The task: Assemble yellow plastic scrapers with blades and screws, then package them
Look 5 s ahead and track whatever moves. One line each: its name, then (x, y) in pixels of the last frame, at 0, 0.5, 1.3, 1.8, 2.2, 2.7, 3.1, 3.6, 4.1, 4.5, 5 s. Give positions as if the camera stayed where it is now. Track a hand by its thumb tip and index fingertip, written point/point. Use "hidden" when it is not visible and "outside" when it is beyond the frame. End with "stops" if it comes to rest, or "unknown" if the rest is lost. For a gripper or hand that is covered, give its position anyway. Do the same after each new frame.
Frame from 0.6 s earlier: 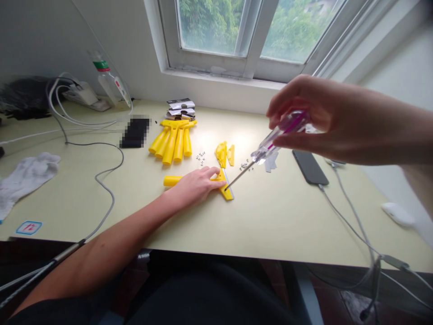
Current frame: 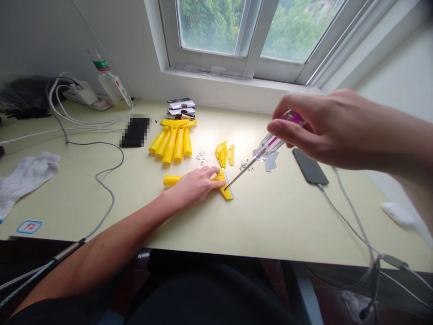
screwdriver with clear purple handle: (265, 149) (265, 149) (265, 150) (298, 138) (279, 164) (264, 186) (264, 186) (264, 186) (264, 186) (264, 186) (334, 200)
yellow scraper handle: (196, 182) (196, 183) (196, 182) (195, 181) (183, 170) (184, 170) (183, 170) (185, 169) (190, 173) stops
metal scraper blade: (231, 190) (231, 190) (231, 190) (231, 190) (231, 190) (226, 184) (229, 184) (265, 158) (268, 165) stops
left hand: (214, 185)/(227, 185) (214, 185)/(226, 185) (214, 185)/(226, 185) (214, 182)/(224, 182) (205, 171)/(212, 169) (203, 172)/(210, 169) (204, 172)/(210, 169) (206, 171)/(211, 169) (210, 172)/(217, 169) (209, 171)/(217, 168) (205, 170)/(213, 166)

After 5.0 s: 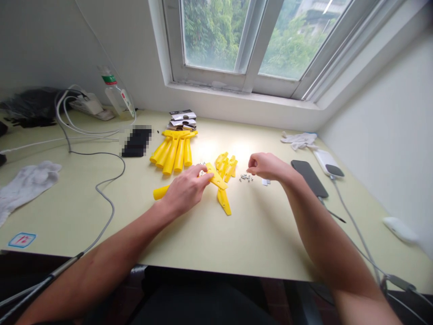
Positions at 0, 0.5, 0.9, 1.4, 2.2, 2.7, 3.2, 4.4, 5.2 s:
screwdriver with clear purple handle: (335, 216) (335, 204) (291, 199) (328, 200) (316, 197) (318, 196) (314, 200) (311, 185) (326, 194)
yellow scraper handle: (189, 184) (167, 162) (165, 156) stops
yellow plastic clamp plate: (224, 200) (224, 200) (225, 199) (237, 173) (231, 170) stops
left hand: (206, 181)/(213, 177) (179, 144)/(180, 138) (174, 141)/(173, 136) (175, 139)/(172, 135) (219, 224)/(230, 199) (218, 222)/(228, 196) (214, 202)/(217, 180) (218, 187)/(213, 165) (217, 187)/(212, 166)
right hand: (250, 172)/(250, 171) (245, 184)/(244, 177) (232, 218)/(224, 196) (239, 188)/(238, 170) (238, 168)/(243, 162) (241, 171)/(245, 163) (239, 164)/(246, 161) (239, 179)/(246, 169) (243, 163)/(252, 165)

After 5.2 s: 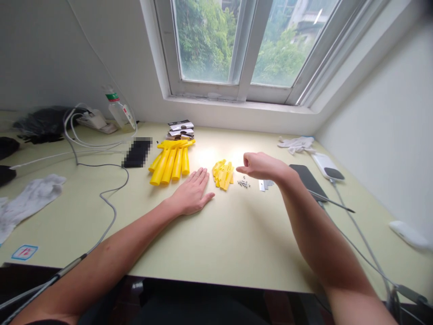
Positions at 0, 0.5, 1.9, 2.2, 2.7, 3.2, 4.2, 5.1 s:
screwdriver with clear purple handle: (321, 198) (271, 221) (275, 219) (282, 220) (255, 213) stops
yellow scraper handle: (161, 164) (161, 164) (161, 164) (165, 161) (179, 161) (195, 184) (197, 205) (197, 207)
metal scraper blade: (262, 184) (262, 184) (262, 184) (262, 184) (262, 176) (261, 177) (232, 187) (229, 182)
right hand: (238, 169)/(247, 172) (227, 211)/(224, 212) (225, 199)/(224, 201) (230, 193)/(230, 196) (261, 182)/(257, 168) (264, 189)/(254, 168) (239, 208)/(220, 177) (230, 185)/(219, 175)

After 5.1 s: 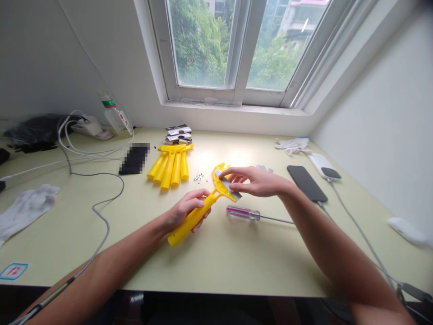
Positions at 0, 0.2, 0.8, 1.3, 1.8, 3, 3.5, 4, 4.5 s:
yellow scraper handle: (198, 213) (198, 216) (196, 224) stops
metal scraper blade: (229, 186) (226, 183) (214, 187) (205, 185) (207, 186) (195, 178) (198, 177) (204, 180) (204, 181)
yellow plastic clamp plate: (228, 179) (228, 179) (228, 179) (228, 179) (226, 182) (203, 185) stops
left hand: (206, 203)/(212, 203) (207, 204)/(211, 202) (213, 184)/(213, 192) (207, 182)/(206, 190) stops
right hand: (231, 188)/(219, 179) (229, 187)/(217, 165) (224, 179)/(214, 164) (226, 191)/(223, 168) (233, 183)/(230, 180) (217, 182)/(220, 187) (215, 180)/(220, 186) (214, 184)/(219, 185) (213, 184)/(211, 186)

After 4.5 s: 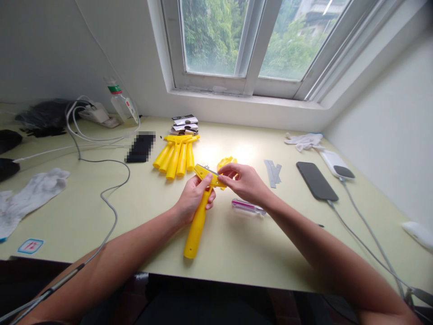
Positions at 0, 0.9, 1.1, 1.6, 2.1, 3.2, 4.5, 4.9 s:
metal scraper blade: (211, 172) (215, 174) (214, 174) (213, 174) (215, 173) (212, 177) (218, 177) (217, 177)
left hand: (216, 174)/(212, 180) (219, 175)/(212, 184) (218, 175)/(210, 185) (220, 179)/(215, 184) (220, 179)/(215, 185) (218, 176)/(213, 185) (224, 184)/(219, 186) (224, 185)/(218, 186)
right hand: (220, 176)/(217, 178) (225, 179)/(223, 182) (224, 178)/(218, 174) (221, 180)/(216, 173) (223, 178)/(219, 171) (225, 180)/(221, 173) (230, 183)/(226, 178) (230, 183)/(226, 178)

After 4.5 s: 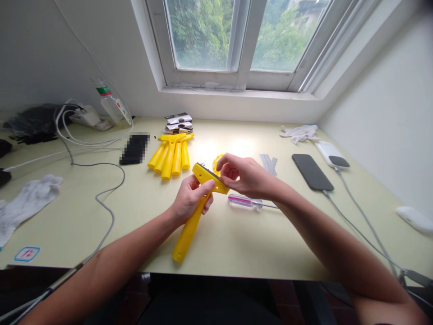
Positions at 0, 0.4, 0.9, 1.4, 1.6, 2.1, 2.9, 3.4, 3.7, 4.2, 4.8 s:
yellow scraper handle: (194, 215) (193, 215) (194, 216) (195, 215) (194, 216) (193, 214) (183, 202) (175, 194) (175, 194) (175, 192) (189, 212)
metal scraper blade: (212, 174) (211, 174) (213, 175) (213, 175) (211, 173) (206, 170) (194, 158) (180, 152) (181, 152) (180, 151) (206, 166)
yellow plastic clamp plate: (210, 179) (209, 179) (211, 180) (211, 179) (209, 179) (205, 177) (193, 164) (180, 158) (180, 158) (179, 157) (208, 175)
left hand: (217, 181)/(213, 183) (217, 182)/(212, 183) (218, 183)/(214, 185) (217, 182)/(215, 185) (214, 180)/(212, 184) (216, 181)/(209, 181) (202, 164)/(195, 169) (188, 155)/(183, 159) (189, 154)/(184, 161) (187, 153)/(183, 158) (217, 176)/(211, 178)
right hand: (224, 179)/(220, 174) (224, 179)/(220, 174) (226, 185)/(217, 173) (227, 183)/(220, 175) (225, 180)/(221, 173) (219, 180)/(213, 172) (223, 163)/(216, 159) (205, 165)/(207, 166) (206, 165)/(208, 167) (205, 165)/(205, 166) (206, 171)/(207, 173)

